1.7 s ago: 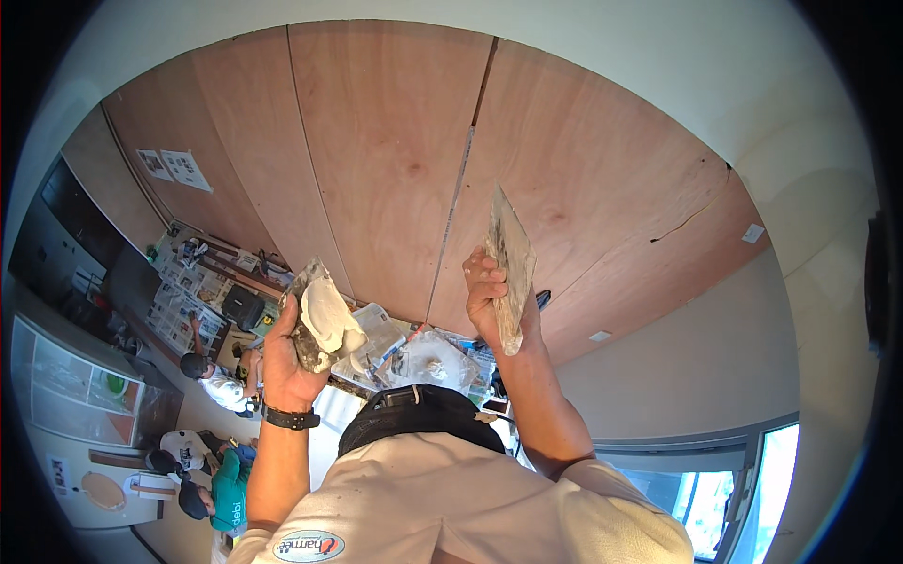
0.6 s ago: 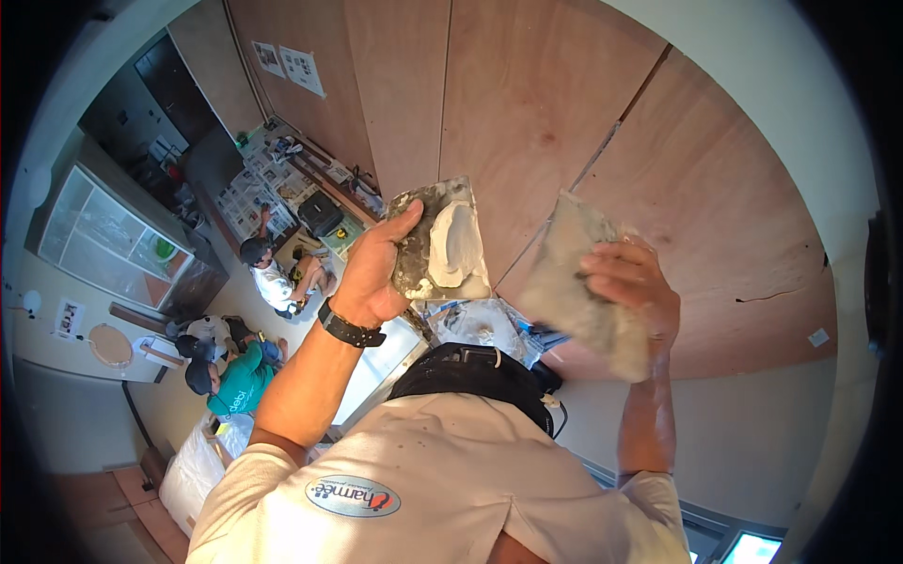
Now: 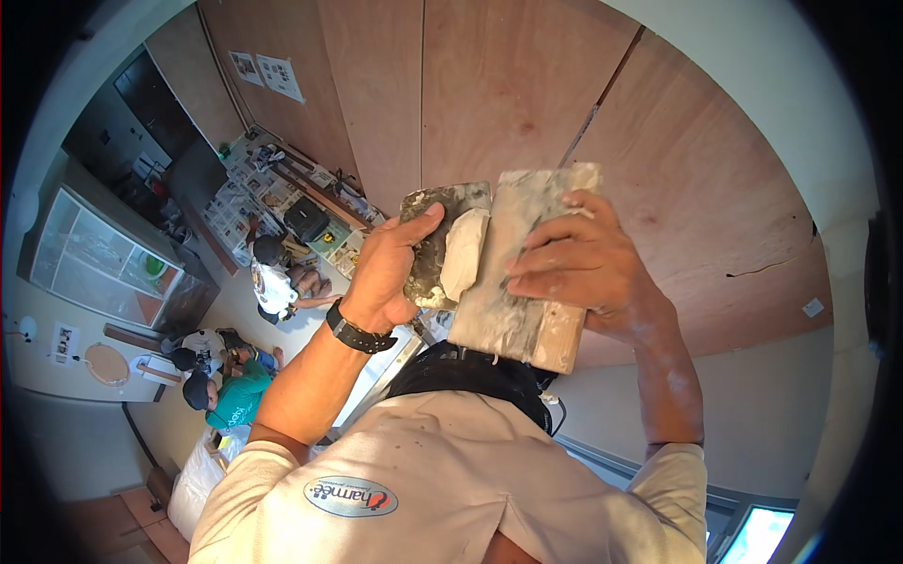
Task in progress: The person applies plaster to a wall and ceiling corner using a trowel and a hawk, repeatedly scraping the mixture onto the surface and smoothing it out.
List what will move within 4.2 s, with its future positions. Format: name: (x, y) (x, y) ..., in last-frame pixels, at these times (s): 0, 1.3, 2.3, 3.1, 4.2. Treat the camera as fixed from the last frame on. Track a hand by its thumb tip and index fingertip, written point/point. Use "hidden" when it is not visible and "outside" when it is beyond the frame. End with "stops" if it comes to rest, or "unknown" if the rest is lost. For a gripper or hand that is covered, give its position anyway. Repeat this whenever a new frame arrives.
small metal hawk with plaster: (446, 245) (381, 248) (381, 231) (390, 235) (378, 232)
left hand: (436, 206)/(454, 208) (348, 224)/(354, 239) (353, 217)/(373, 218) (364, 207)/(382, 212) (350, 213)/(367, 215)

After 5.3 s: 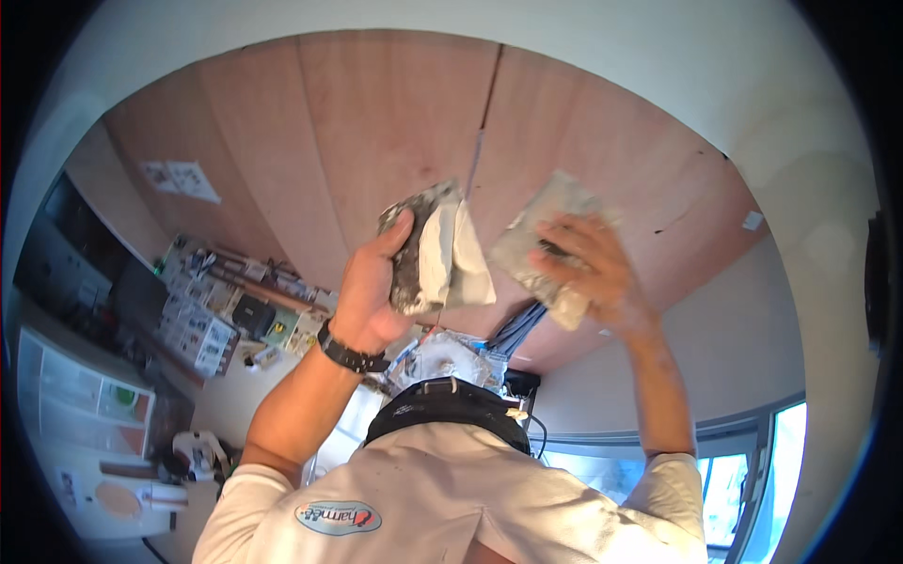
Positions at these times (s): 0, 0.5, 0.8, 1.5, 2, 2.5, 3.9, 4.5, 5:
wide plastering trowel with wooden grip: (553, 250) (539, 264) (517, 285) (706, 48) (710, 17) hidden hidden (484, 311) (471, 250)
small metal hawk with plaster: (436, 251) (427, 248) (419, 258) (354, 283) (335, 300) (349, 290) (334, 299) (390, 228) (370, 251)
left hand: (405, 213)/(437, 213) (413, 206)/(438, 212) (402, 212)/(427, 217) (328, 255)/(353, 247) (310, 279)/(329, 275) (317, 269)/(340, 262) (313, 277)/(333, 271) (356, 199)/(387, 191) (351, 213)/(380, 216)
right hand: (559, 289)/(537, 259) (549, 305)/(526, 294) (540, 329)/(511, 321) (727, 61)/(731, 54) (730, 12)/(724, 11) unknown

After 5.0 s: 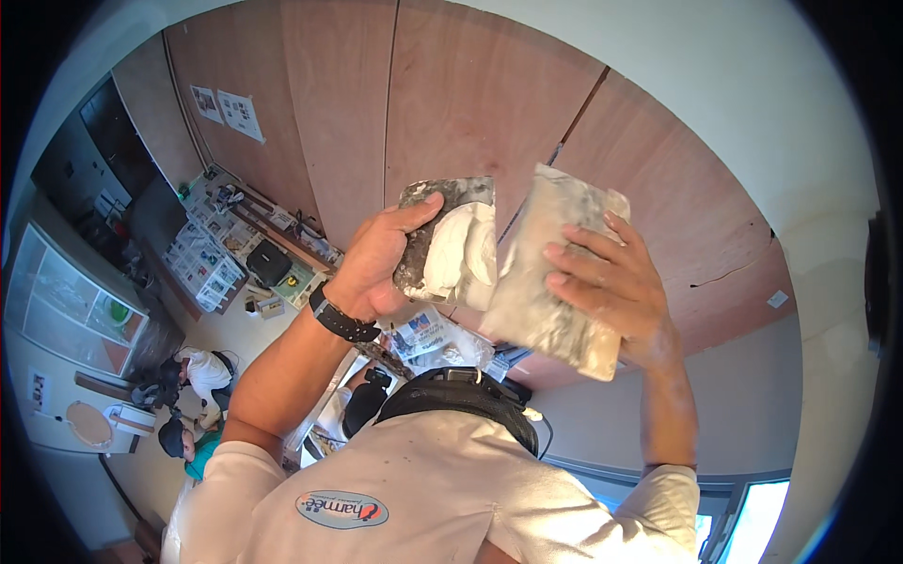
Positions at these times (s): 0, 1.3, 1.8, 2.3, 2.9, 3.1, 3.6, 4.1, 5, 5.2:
wide plastering trowel with wooden grip: (560, 271) (769, 95) hidden (813, 144) hidden hidden (824, 182) (602, 285) hidden hidden
small metal hawk with plaster: (449, 241) (387, 281) (363, 285) (365, 284) (369, 278) (366, 279) (360, 280) (495, 225) (425, 243) (412, 239)
left hand: (440, 196)/(467, 206) (368, 248)/(388, 245) (348, 254)/(369, 251) (342, 256)/(363, 252) (346, 251)/(366, 248) (337, 254)/(357, 250) (347, 249)/(369, 242) (491, 177)/(515, 191) (402, 199)/(425, 198) (389, 202)/(410, 201)
right hand: (566, 304)/(550, 279) (788, 103)/(786, 98) unknown

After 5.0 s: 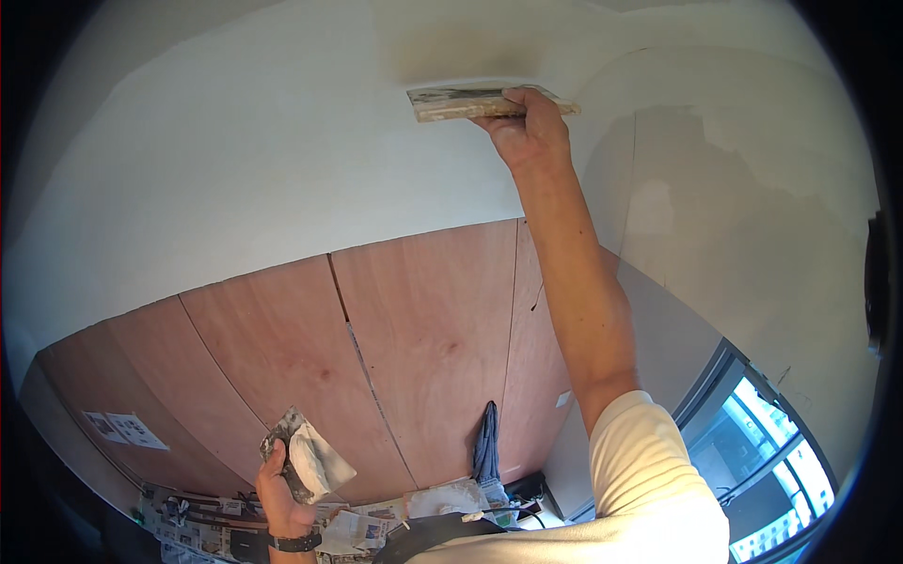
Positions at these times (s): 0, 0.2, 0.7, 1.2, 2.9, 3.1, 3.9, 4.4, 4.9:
wide plastering trowel with wooden grip: (483, 103) (474, 84) (584, 78) (493, 138) (511, 76) (523, 109) (357, 433) (343, 398) (403, 466)
small metal hawk with plaster: (309, 457) (304, 460) (294, 476) (301, 470) (301, 483) (297, 501) (293, 482) (317, 490) (339, 497)
left hand: (275, 441)/(288, 431) (273, 447)/(285, 438) (266, 464)/(277, 453) (272, 458)/(285, 448) (270, 474)/(279, 463) (266, 495)/(275, 484) (254, 484)/(262, 466) (231, 520)/(237, 502) (281, 482)/(293, 465)
right hand: (509, 92)/(506, 87) (492, 67)/(490, 62) (631, 85)/(629, 67) (508, 121)/(510, 118) (554, 81)/(562, 59) (542, 134)/(544, 109) (358, 452)/(336, 437) (346, 389)/(340, 383) (348, 456)/(348, 474)

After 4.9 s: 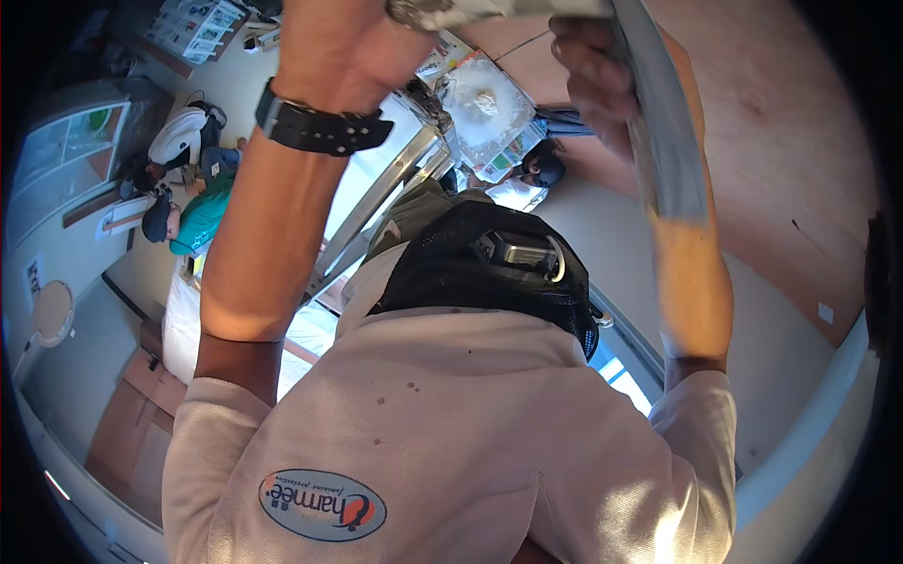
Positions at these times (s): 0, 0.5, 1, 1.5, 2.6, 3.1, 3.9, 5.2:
wide plastering trowel with wooden grip: (660, 141) (687, 78) (681, 25) (829, 141) hidden hidden hidden hidden
small metal hawk with plaster: (487, 8) outside outside outside outside outside outside outside
right hand: outside/(568, 6) (726, 67)/(708, 44) (746, 26)/(739, 9) (820, 217)/(818, 172) (814, 183)/(820, 131) unknown

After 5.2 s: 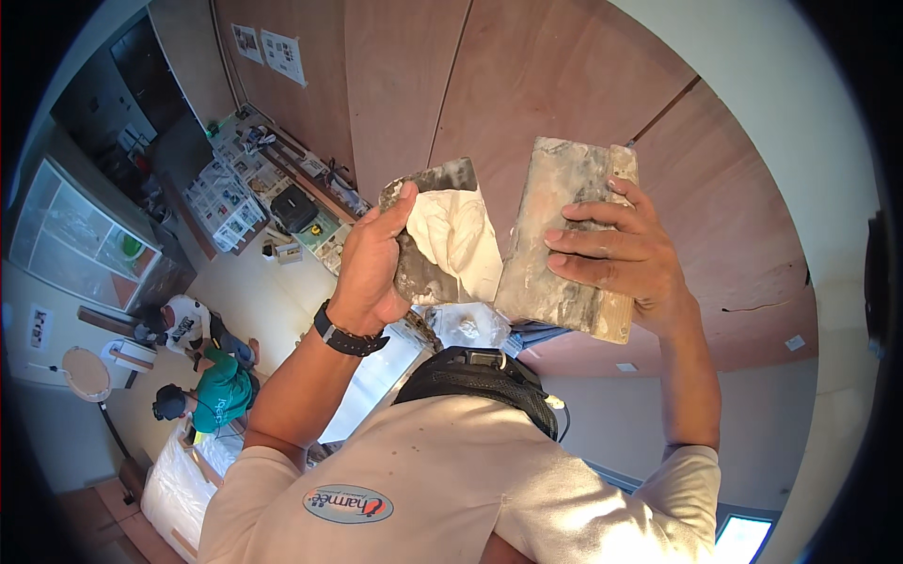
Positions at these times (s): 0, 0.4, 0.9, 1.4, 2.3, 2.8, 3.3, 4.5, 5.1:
wide plastering trowel with wooden grip: (570, 238) (587, 226) (527, 286) (597, 247) (572, 231) (557, 219) (534, 218) (626, 226) (829, 174)
small metal hawk with plaster: (443, 237) (446, 233) (441, 226) (449, 233) (434, 246) (435, 243) (400, 236) (419, 204) (419, 271)
left hand: (409, 185)/(440, 189) (403, 186)/(434, 188) (394, 188)/(426, 180) (400, 191)/(430, 187) (392, 200)/(421, 197) (398, 193)/(443, 194) (365, 191)/(408, 189) (384, 159)/(412, 168) (393, 234)/(405, 237)
right hand: (579, 282)/(557, 262) (593, 258)/(600, 220) (513, 307)/(520, 265) (592, 284)/(585, 252) (590, 257)/(568, 231) (579, 244)/(553, 220) (547, 233)/(543, 207) (625, 268)/(632, 228) (834, 194)/(831, 178)

